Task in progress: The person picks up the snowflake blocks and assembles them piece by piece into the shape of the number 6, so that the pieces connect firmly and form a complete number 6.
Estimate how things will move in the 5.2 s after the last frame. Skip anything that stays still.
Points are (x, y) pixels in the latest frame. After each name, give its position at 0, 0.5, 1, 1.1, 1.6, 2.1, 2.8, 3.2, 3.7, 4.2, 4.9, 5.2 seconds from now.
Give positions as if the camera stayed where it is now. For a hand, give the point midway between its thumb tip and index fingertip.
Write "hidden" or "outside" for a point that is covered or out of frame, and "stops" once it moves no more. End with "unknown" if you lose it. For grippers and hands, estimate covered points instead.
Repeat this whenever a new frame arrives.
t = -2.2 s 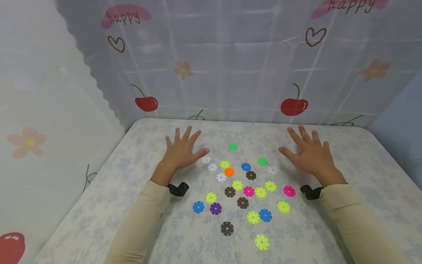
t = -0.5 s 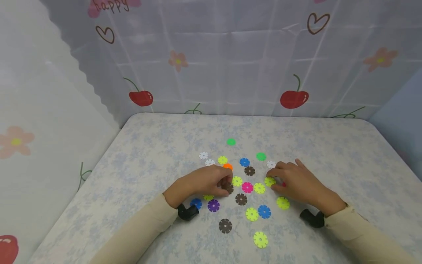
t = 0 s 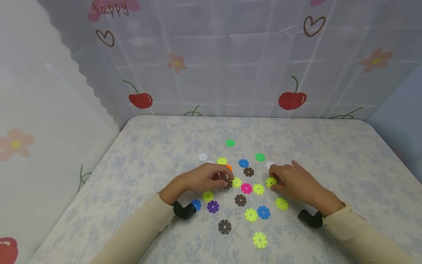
brown snowflake block: (228, 183) (230, 175) (235, 167) (234, 167) (234, 166) (234, 167) (233, 169) (231, 160) hidden hidden hidden hidden
yellow snowflake block: (271, 183) (267, 169) (249, 163) (248, 163) (247, 162) (246, 163) (243, 166) (242, 162) (238, 159) (238, 162) stops
yellow snowflake block: (258, 189) (258, 189) (258, 189) (258, 189) (258, 189) (258, 189) (258, 189) (258, 189) (258, 189) (260, 190) (254, 158) (248, 160)
left hand: (231, 183) (234, 179) (239, 169) (239, 169) (239, 166) (240, 168) (240, 168) (241, 163) (238, 163) (238, 166) (237, 170) (237, 170)
right hand: (273, 186) (269, 174) (250, 169) (249, 168) (249, 168) (248, 167) (246, 172) (244, 164) (259, 192) (261, 191) (254, 160) (248, 161)

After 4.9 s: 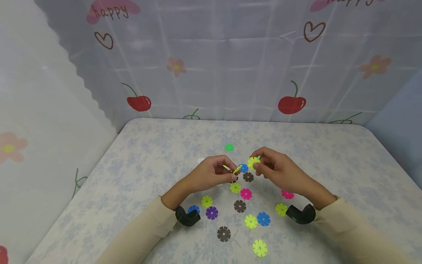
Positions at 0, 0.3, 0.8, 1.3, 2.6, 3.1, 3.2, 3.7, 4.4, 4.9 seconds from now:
yellow snowflake block: (237, 169) (237, 170) (234, 169) (232, 167) (231, 172) (226, 169) (225, 169) (221, 167) (220, 171) (222, 174)
yellow snowflake block: (254, 163) (248, 165) (246, 168) (243, 168) (237, 170) (231, 161) (229, 160) (226, 161) (226, 164) (227, 167)
pink snowflake block: (246, 194) (246, 194) (246, 194) (246, 194) (246, 194) (246, 194) (246, 194) (248, 193) (241, 166) (238, 167)
left hand: (237, 176) (237, 176) (237, 172) (238, 171) (237, 174) (231, 161) (229, 160) (228, 162) (227, 165) (229, 166)
right hand: (254, 165) (248, 166) (246, 170) (245, 170) (238, 171) (246, 185) (247, 192) (250, 194) (242, 170) (239, 171)

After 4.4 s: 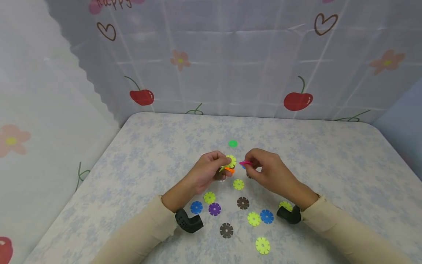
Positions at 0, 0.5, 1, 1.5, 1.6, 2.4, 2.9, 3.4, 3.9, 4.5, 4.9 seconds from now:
yellow snowflake block: (224, 168) (225, 170) (225, 170) (222, 168) (220, 168) (223, 173) stops
pink snowflake block: (245, 163) (242, 165) (240, 166) (237, 161) (234, 161) (239, 166) (238, 165) stops
brown snowflake block: (251, 174) (251, 174) (251, 174) (251, 174) (251, 174) (252, 174) (250, 175) (254, 170) (247, 158) stops
left hand: (231, 161) (233, 163) (234, 163) (234, 157) (232, 158) (238, 165) (237, 166) (238, 165) (239, 162) (243, 163) (243, 164)
right hand: (247, 167) (243, 168) (241, 171) (248, 165) (254, 166) (254, 175) (255, 176) (257, 169) (250, 159) stops

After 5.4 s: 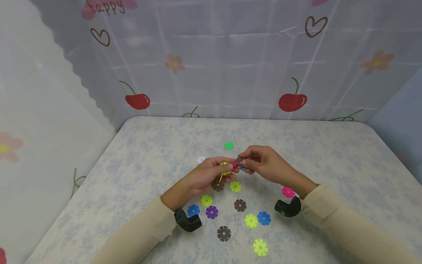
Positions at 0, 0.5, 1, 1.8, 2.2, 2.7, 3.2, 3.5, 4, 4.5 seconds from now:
yellow snowflake block: (225, 169) (224, 174) (221, 175) (220, 176) (221, 176) (219, 176) (219, 177) (218, 178) hidden hidden
pink snowflake block: (234, 166) (230, 168) (227, 171) (225, 168) (225, 169) (222, 168) hidden hidden hidden hidden
brown snowflake block: (240, 163) (237, 163) (234, 163) (231, 162) (231, 163) (229, 163) (229, 164) (229, 164) hidden hidden
blue snowflake block: (242, 168) (242, 168) (242, 168) (244, 168) (242, 162) (237, 163) stops

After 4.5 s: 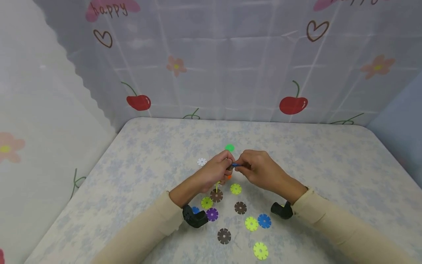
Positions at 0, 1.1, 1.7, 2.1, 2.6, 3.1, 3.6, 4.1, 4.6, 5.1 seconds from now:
brown snowflake block: (216, 196) (233, 194) (236, 199) (235, 202) (233, 205) (235, 206) (232, 202) (230, 203) (241, 209) (242, 202)
yellow snowflake block: (217, 188) (229, 187) (233, 191) (231, 194) (230, 196) (231, 199) (228, 194) (227, 195) (235, 201) (236, 197)
yellow snowflake block: hidden (226, 178) (228, 181) (227, 185) (227, 186) (227, 188) (223, 184) (223, 185) (228, 193) (227, 190)
pink snowflake block: hidden (228, 171) (230, 174) (229, 177) (230, 177) (229, 178) (226, 175) (226, 176) (228, 182) (225, 180)
brown snowflake block: hidden (233, 162) (236, 165) (235, 168) (236, 170) (235, 172) (231, 168) (232, 169) (233, 174) (227, 171)
white snowflake block: hidden hidden (263, 167) (253, 161) (250, 162) (247, 162) (245, 160) (244, 161) (239, 166) (235, 159)
right hand: (238, 170) (267, 170) (265, 165) (255, 160) (253, 160) (250, 162) (248, 160) (249, 161) (243, 163) (257, 164)

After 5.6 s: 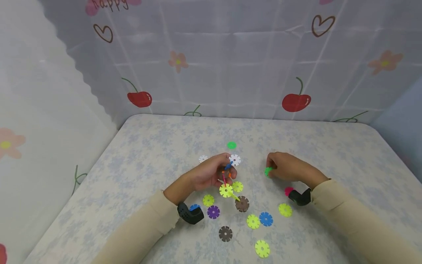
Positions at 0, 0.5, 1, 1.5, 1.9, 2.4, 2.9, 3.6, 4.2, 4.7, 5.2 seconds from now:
brown snowflake block: (243, 203) (235, 205) (234, 206) (238, 202) (234, 206) (232, 201) (238, 199) (240, 205) (242, 205) (235, 202) (231, 193)
yellow snowflake block: (235, 197) (229, 197) (228, 199) (230, 197) (228, 199) (226, 196) (231, 195) (232, 200) (234, 201) (228, 197) (223, 190)
yellow snowflake block: (226, 191) (221, 189) (220, 191) (221, 190) (218, 192) (217, 187) (221, 190) (223, 195) (224, 197) (219, 191) (214, 186)
pink snowflake block: (224, 180) (221, 179) (219, 181) (219, 181) (218, 182) (217, 177) (218, 181) (219, 186) (219, 188) (215, 182) (209, 177)
blue snowflake block: (229, 166) (227, 167) (227, 167) (227, 167) (225, 169) (223, 168) (220, 167) hidden hidden hidden hidden
white snowflake block: (235, 160) (235, 162) (235, 162) (234, 163) (232, 164) (228, 156) (226, 156) (228, 164) (227, 165) (220, 157) (212, 153)
green snowflake block: (268, 171) (247, 160) (243, 162) (240, 164) (238, 164) (237, 157) (235, 157) (237, 162) (236, 163) (229, 156) (222, 152)
yellow snowflake block: (237, 187) (237, 187) (237, 187) (237, 187) (237, 187) (237, 187) (246, 158) (244, 161) (242, 163) (236, 155) (229, 149)
left hand: (232, 163) (234, 163) (234, 164) (233, 163) (231, 165) (230, 163) (234, 158) (237, 161) (236, 163) (230, 156) (222, 155)
right hand: (269, 171) (249, 163) (246, 168) (242, 170) (240, 170) (240, 190) (248, 158) (247, 160) (244, 162) (239, 152) (231, 169)

